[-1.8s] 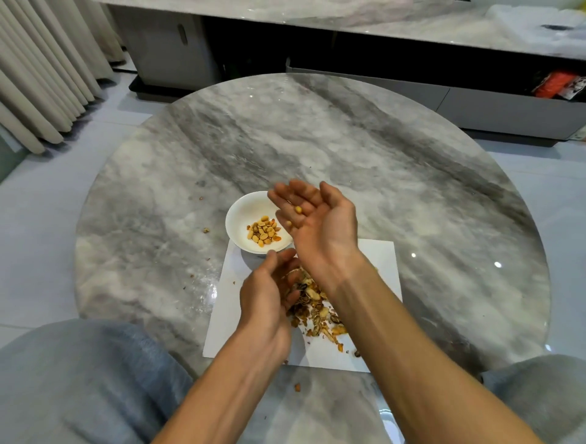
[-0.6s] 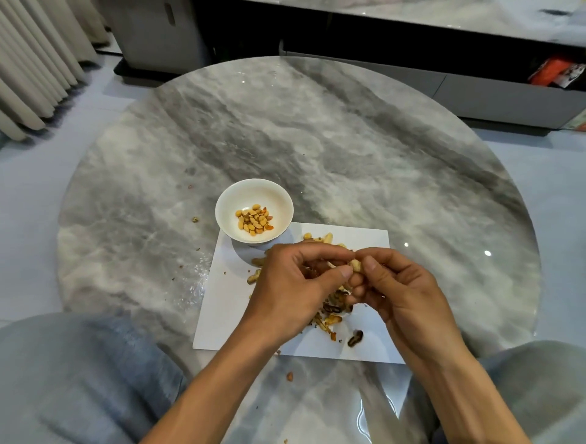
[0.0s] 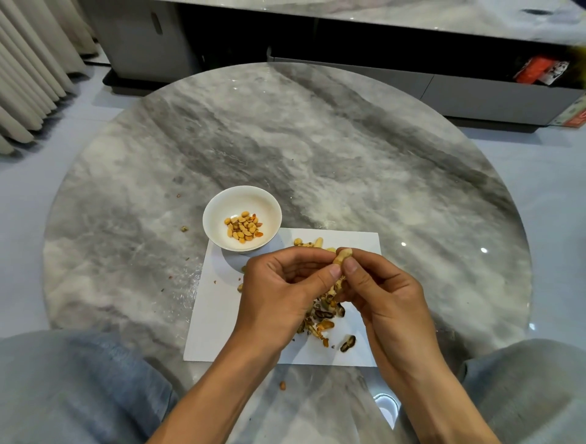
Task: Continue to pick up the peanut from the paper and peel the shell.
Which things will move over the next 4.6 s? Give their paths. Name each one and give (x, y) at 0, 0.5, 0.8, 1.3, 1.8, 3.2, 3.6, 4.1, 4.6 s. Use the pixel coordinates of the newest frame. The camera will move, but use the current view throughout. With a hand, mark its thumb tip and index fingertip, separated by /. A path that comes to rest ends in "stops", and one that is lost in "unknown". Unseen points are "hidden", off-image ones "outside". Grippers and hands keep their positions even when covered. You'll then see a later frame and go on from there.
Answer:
peanut in shell: (342, 257) (348, 256) (338, 258) (338, 264) (337, 255) (339, 257) (327, 259) (321, 261) hidden
shelled peanut kernels: hidden hidden hidden hidden hidden hidden hidden (304, 290) (253, 245)
left hand: (341, 272)/(337, 258) (335, 268)/(342, 259) (329, 265)/(336, 245) (346, 274)/(342, 256) (338, 263)/(340, 239) (333, 267)/(332, 239) (316, 251)/(324, 244) (317, 251)/(329, 251) (239, 208)/(269, 210)
right hand: (347, 265)/(335, 254) (347, 263)/(336, 256) (342, 264)/(325, 253) (335, 272)/(325, 259) (336, 263)/(326, 251) (351, 259)/(336, 255) (338, 259)/(329, 248) (332, 267)/(323, 256) (342, 277)/(341, 275)

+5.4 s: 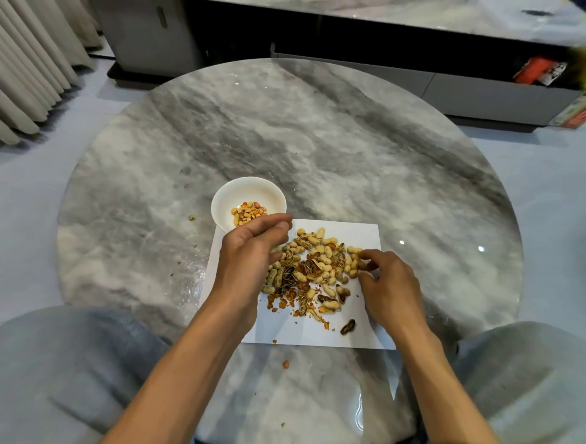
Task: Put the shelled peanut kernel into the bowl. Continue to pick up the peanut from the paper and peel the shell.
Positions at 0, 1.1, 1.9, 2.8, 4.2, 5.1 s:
peanut in shell: hidden (352, 271) (337, 247) (341, 247) (329, 248) (349, 251)
left hand: (284, 226)/(293, 216) (298, 230)/(309, 221) (333, 252)/(336, 234) (337, 261)/(346, 232) (321, 245)/(334, 239) (308, 255)/(325, 245)
right hand: (364, 269)/(362, 252) (359, 272)/(351, 260) (345, 254)/(331, 247) (342, 251)/(333, 243) (332, 252)/(327, 241) (348, 250)/(347, 241)

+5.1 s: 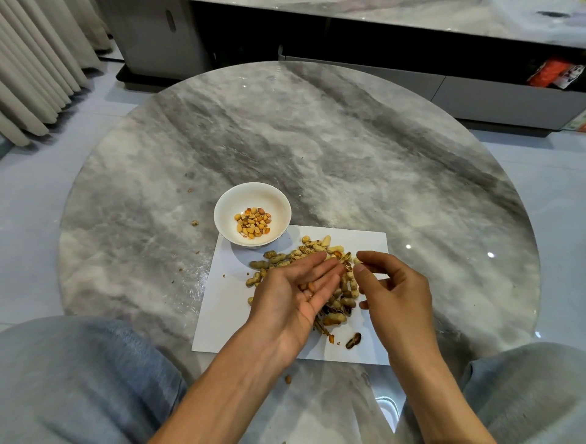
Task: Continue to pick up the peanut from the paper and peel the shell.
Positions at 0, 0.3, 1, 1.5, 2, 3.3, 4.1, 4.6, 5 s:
shelled peanut kernels: (307, 292) (308, 286) (327, 280) (343, 266) (345, 269) (347, 268) (351, 268) (345, 267) (347, 274)
left hand: (313, 265)/(331, 255) (295, 243)/(333, 251) (318, 273)/(330, 248) (343, 273)/(350, 253) (337, 270)/(342, 264) (342, 269)/(351, 262) (350, 273)/(358, 255) (342, 269)/(352, 257) (342, 274)/(350, 268)
right hand: (356, 262)/(354, 252) (315, 290)/(305, 276) (337, 279)/(334, 274) (348, 271)/(346, 261) (349, 271)/(351, 266) (349, 262)/(334, 279) (356, 265)/(339, 271) (357, 268)/(342, 264) (348, 275)/(340, 267)

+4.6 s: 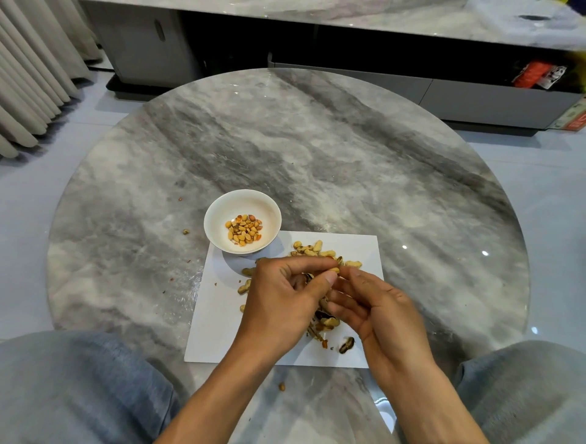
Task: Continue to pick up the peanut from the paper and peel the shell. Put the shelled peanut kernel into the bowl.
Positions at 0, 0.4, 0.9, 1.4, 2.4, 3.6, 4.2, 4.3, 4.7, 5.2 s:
peanut in shell: (353, 264) (353, 264) (353, 264) (353, 264) (353, 264) (353, 264) (353, 264) (353, 264) (353, 265) (339, 266)
left hand: (331, 274)/(341, 261) (332, 279)/(340, 273) (273, 238)/(315, 249) (304, 245)/(332, 240) (335, 269)/(342, 262) (319, 275)/(323, 269) (308, 289)/(302, 285) (308, 289)/(303, 278) (305, 292)/(299, 286) (326, 266)/(329, 251)
right hand: (347, 272)/(332, 269) (338, 280)/(330, 272) (296, 300)/(290, 287) (330, 292)/(328, 287) (348, 269)/(347, 272) (331, 265)/(331, 278) (272, 180)/(257, 182) (304, 179)/(289, 182) (350, 264)/(352, 263) (332, 273)/(331, 260)

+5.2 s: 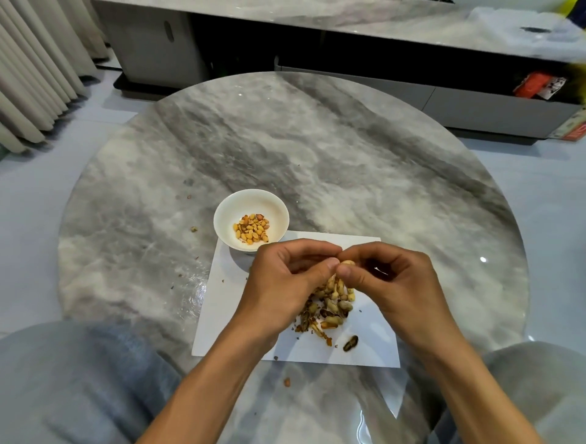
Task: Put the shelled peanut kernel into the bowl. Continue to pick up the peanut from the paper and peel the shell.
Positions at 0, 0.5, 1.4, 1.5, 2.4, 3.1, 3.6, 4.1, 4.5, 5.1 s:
peanut in shell: (347, 265) (342, 242) (339, 244) (336, 238) (334, 248) (309, 264) (310, 268) (309, 272) (310, 275) (322, 276)
left hand: (334, 265)/(337, 250) (336, 258)/(337, 238) (334, 248)/(339, 232) (333, 252)/(338, 225) (332, 261)/(331, 235) (313, 255)/(328, 245) (308, 252)/(327, 248) (297, 246)/(330, 254) (298, 240)/(336, 249) (322, 277)/(331, 255)
right hand: (341, 270)/(339, 259) (343, 253)/(336, 241) (333, 251)/(325, 245) (336, 248)/(326, 239) (343, 254)/(337, 247) (324, 263)/(314, 255) (323, 258)/(314, 251) (341, 256)/(336, 246) (318, 276)/(308, 268) (328, 274)/(324, 276)

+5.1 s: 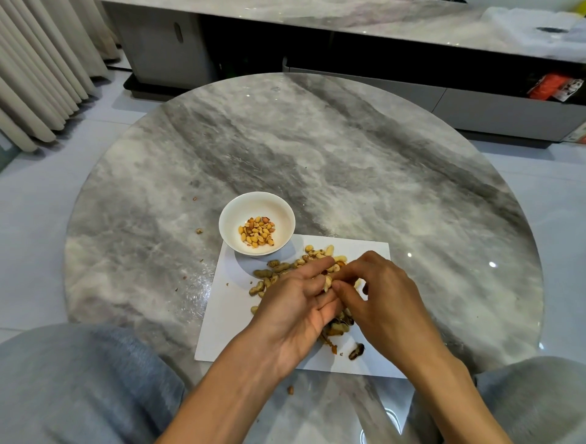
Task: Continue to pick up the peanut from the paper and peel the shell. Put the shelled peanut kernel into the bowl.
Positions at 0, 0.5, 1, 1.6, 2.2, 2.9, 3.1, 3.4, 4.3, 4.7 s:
shelled peanut kernels: hidden hidden (351, 271) (347, 269) (343, 267) (346, 261) (345, 264) (345, 260) (357, 281) (313, 226)
left hand: (328, 284)/(337, 260) (319, 292)/(325, 248) (341, 273)/(357, 267) (306, 281)/(334, 273) (334, 269)/(345, 263) (339, 266)/(348, 250) (340, 270)/(350, 253) (339, 263)/(345, 251) (323, 267)/(329, 257) (286, 258)/(305, 259)
right hand: (334, 280)/(330, 282) (346, 282)/(338, 280) (350, 278)/(355, 261) (352, 276)/(353, 258) (342, 270)/(328, 278) (348, 261)/(333, 275) (348, 252)/(343, 281) (350, 257)/(335, 270) (360, 264)/(334, 260) (316, 209)/(287, 207)

